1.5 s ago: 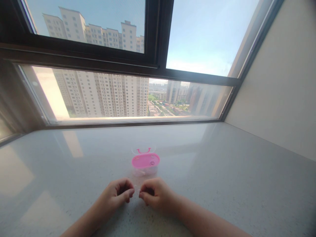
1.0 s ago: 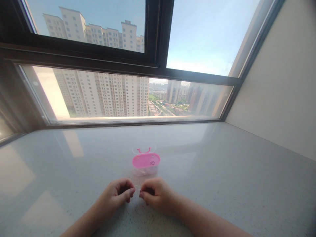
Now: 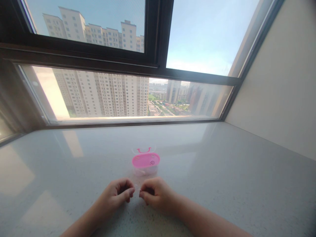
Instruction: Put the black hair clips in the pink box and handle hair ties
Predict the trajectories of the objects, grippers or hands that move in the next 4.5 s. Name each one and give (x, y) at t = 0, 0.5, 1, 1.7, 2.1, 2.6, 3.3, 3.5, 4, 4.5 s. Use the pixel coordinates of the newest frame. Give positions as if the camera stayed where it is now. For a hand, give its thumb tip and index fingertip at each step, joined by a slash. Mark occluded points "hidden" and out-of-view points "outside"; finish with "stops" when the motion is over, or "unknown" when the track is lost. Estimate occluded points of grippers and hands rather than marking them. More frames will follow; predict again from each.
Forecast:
right hand: (141, 196)/(141, 201) (141, 197)/(142, 201) (142, 197)/(142, 200) (144, 195)/(147, 199) (145, 195)/(147, 198) (144, 195)/(147, 197) (143, 196)/(146, 200) (142, 197)/(145, 200) (141, 195)/(142, 199) (141, 195)/(141, 199)

